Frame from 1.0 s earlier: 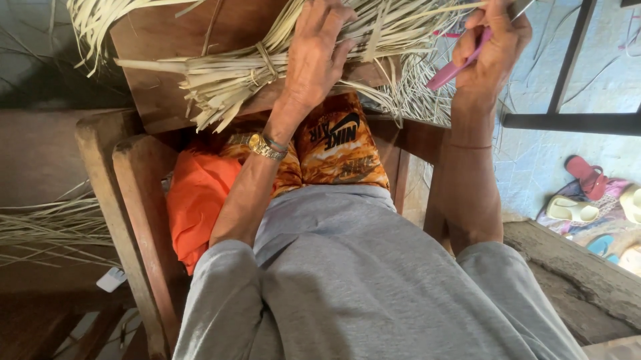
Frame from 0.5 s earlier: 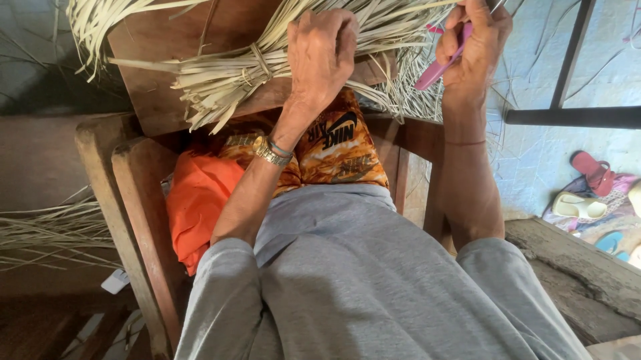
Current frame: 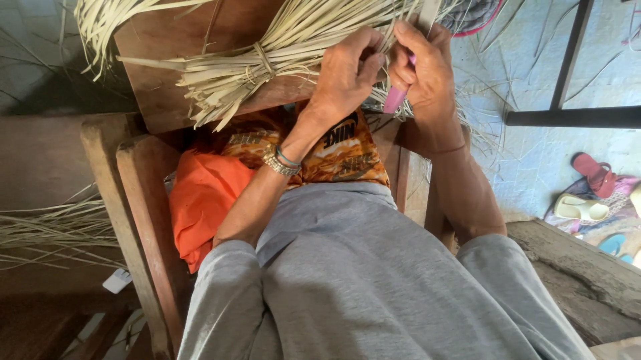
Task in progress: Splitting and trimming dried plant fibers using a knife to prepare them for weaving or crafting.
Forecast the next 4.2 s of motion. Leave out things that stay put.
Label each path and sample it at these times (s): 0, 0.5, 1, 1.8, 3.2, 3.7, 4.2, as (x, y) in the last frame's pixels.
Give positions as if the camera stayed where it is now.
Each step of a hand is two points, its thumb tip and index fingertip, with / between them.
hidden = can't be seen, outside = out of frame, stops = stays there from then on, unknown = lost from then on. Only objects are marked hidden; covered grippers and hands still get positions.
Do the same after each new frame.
knife with pink handle: (413, 55) (478, 79) (598, 81) (462, 55) (355, 102) (452, 92) (472, 71)
dried plant fiber strip: (393, 32) (442, 51) (476, 24) (349, 3) (338, 91) (310, 103) (248, 51)
left hand: (375, 58)/(380, 58) (346, 93)/(362, 92) (300, 36)/(315, 25) (315, 41)/(313, 47) (338, 127)/(340, 148) (276, 130)/(273, 134) (258, 108)/(256, 105)
right hand: (401, 28)/(397, 41) (543, 5)/(531, 21) (633, 80)/(638, 75) (460, 73)/(463, 94) (356, 115)/(365, 136) (465, 92)/(444, 124) (497, 48)/(465, 80)

